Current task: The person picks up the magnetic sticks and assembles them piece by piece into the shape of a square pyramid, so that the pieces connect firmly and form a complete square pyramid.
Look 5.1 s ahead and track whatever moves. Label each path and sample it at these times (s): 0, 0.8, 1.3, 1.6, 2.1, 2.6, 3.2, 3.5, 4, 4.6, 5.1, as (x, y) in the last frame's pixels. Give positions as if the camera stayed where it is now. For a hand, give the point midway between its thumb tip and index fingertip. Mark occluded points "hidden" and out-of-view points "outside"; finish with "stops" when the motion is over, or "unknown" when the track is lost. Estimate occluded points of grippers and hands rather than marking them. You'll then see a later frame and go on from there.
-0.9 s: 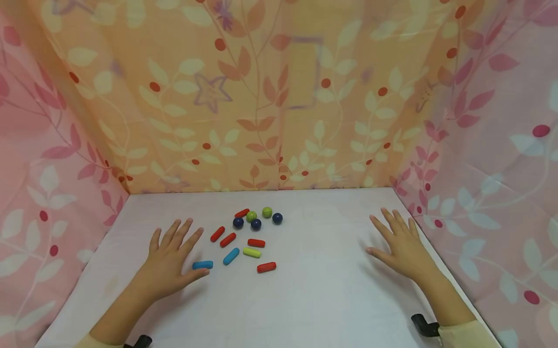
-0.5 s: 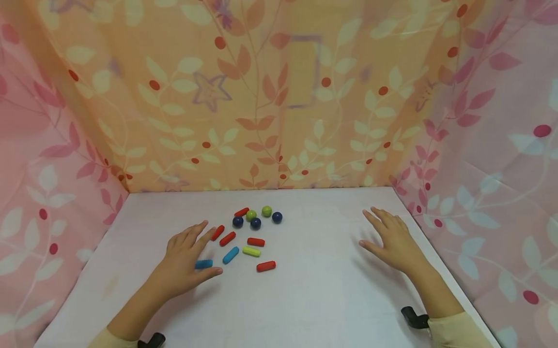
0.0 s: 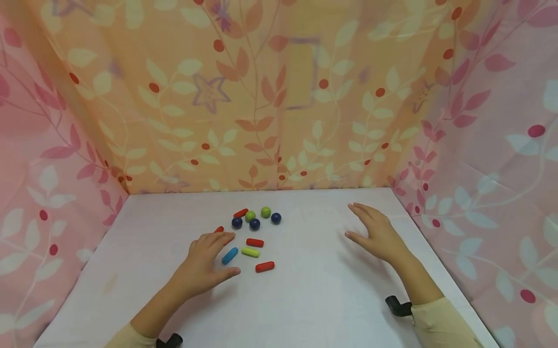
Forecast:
red magnetic stick: (265, 266) (265, 266) (265, 266) (265, 266) (265, 266) (265, 265) (264, 267) (264, 267) (264, 266) (266, 257) (271, 244)
dark blue magnetic ball: (276, 218) (276, 218) (276, 218) (276, 218) (276, 218) (276, 218) (275, 217) (275, 217) (276, 219) (284, 224) (293, 231)
left hand: (236, 255) (258, 262) (261, 264) (263, 266) (264, 268) (264, 270) (264, 270) (263, 270) (264, 271) (265, 262) (269, 248)
right hand: (347, 221) (319, 210) (303, 207) (294, 208) (284, 211) (276, 213) (273, 217) (272, 218) (274, 219) (281, 224) (290, 233)

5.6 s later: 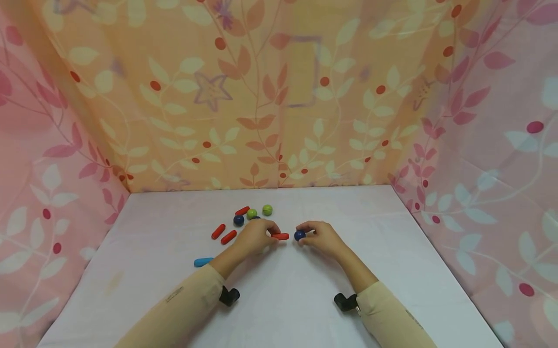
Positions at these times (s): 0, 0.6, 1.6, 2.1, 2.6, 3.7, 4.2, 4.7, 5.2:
red magnetic stick: (280, 236) (289, 238) (289, 240) (290, 241) (290, 241) (290, 241) (290, 240) (296, 238) (301, 237)
dark blue magnetic ball: (299, 235) (303, 238) (303, 240) (304, 240) (304, 239) (304, 239) (304, 239) (310, 236) (315, 237)
dark blue magnetic ball: (256, 221) (256, 221) (256, 221) (256, 221) (256, 221) (256, 222) (257, 223) (264, 222) (279, 230)
left hand: (278, 241) (286, 243) (282, 239) (260, 223) (255, 221) (256, 225) (257, 225) (264, 225) (278, 232)
right hand: (296, 236) (299, 239) (300, 241) (300, 242) (300, 241) (300, 241) (301, 240) (306, 238) (311, 238)

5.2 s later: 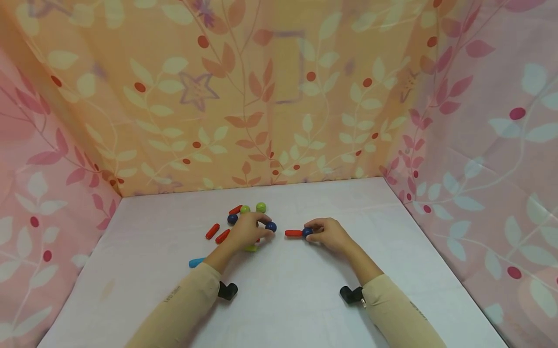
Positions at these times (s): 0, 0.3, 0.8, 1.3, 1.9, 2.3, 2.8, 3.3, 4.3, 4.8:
red magnetic stick: (294, 233) (296, 233) (296, 234) (295, 236) (294, 237) (295, 239) (296, 241) (299, 242) stops
dark blue magnetic ball: (308, 233) (310, 233) (310, 234) (308, 235) (309, 241) (309, 246) (310, 248) (310, 253) (311, 257) (310, 258)
dark blue magnetic ball: (271, 227) (278, 232) (283, 234) (281, 234) (283, 234) (284, 234) (285, 234) (290, 233) (294, 233) (295, 233)
lime green magnetic stick: (251, 248) (251, 248) (251, 248) (251, 248) (251, 248) (251, 248) (251, 248) (251, 248) (249, 246) (261, 241)
left hand: (271, 229) (278, 234) (282, 235) (282, 235) (283, 235) (283, 236) (276, 229) (249, 241) (245, 251) (258, 244)
right hand: (304, 234) (306, 234) (306, 235) (302, 235) (293, 238) (292, 241) (293, 241) (297, 243) stops

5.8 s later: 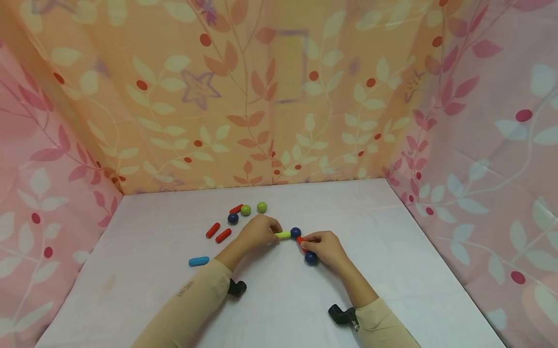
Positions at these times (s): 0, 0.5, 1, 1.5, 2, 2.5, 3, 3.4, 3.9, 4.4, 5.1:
dark blue magnetic ball: (311, 258) (310, 259) (309, 260) (312, 260) (312, 260) (310, 261) (309, 262) (308, 265) (307, 267) (303, 267) (302, 266)
dark blue magnetic ball: (296, 233) (296, 234) (297, 234) (298, 234) (299, 234) (299, 234) (301, 234) (304, 235) stops
lime green magnetic stick: (282, 235) (283, 235) (284, 235) (285, 236) (285, 236) (285, 235) (288, 234) (291, 233) (295, 234) stops
dark blue magnetic ball: (233, 219) (233, 219) (233, 219) (233, 219) (233, 219) (233, 219) (233, 219) (233, 218) (233, 218) (233, 219) (248, 215)
left hand: (278, 240) (279, 239) (280, 240) (282, 240) (282, 240) (272, 233) (243, 221) (231, 218) (232, 218) (231, 220) (248, 216)
right hand: (301, 244) (301, 244) (305, 229) (297, 234) (297, 236) (297, 236) (300, 236) (303, 237) stops

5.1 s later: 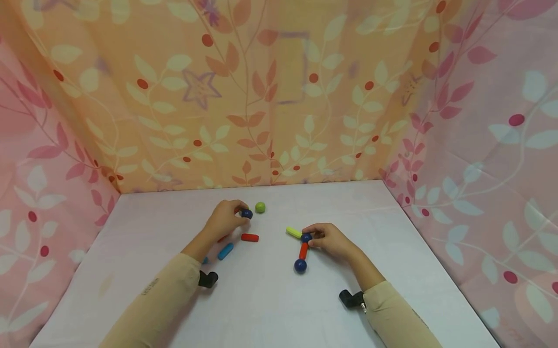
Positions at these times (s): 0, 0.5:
dark blue magnetic ball: (247, 215) (265, 221)
left hand: (247, 216) (265, 221)

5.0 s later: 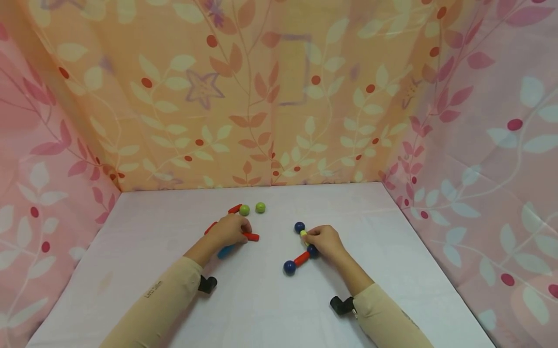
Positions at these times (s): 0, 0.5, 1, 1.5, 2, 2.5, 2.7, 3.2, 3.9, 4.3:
red magnetic stick: (251, 237) (259, 233) (274, 230) (282, 229) (288, 229) (287, 230) stops
left hand: (247, 239) (255, 236) (271, 233) (279, 232) (284, 232) (284, 232) (283, 233) (283, 235) (261, 213) (244, 206)
right hand: (304, 239) (305, 241) (305, 240) (305, 240) (305, 241) (303, 226) (299, 226) (296, 226) (301, 228) (301, 229)

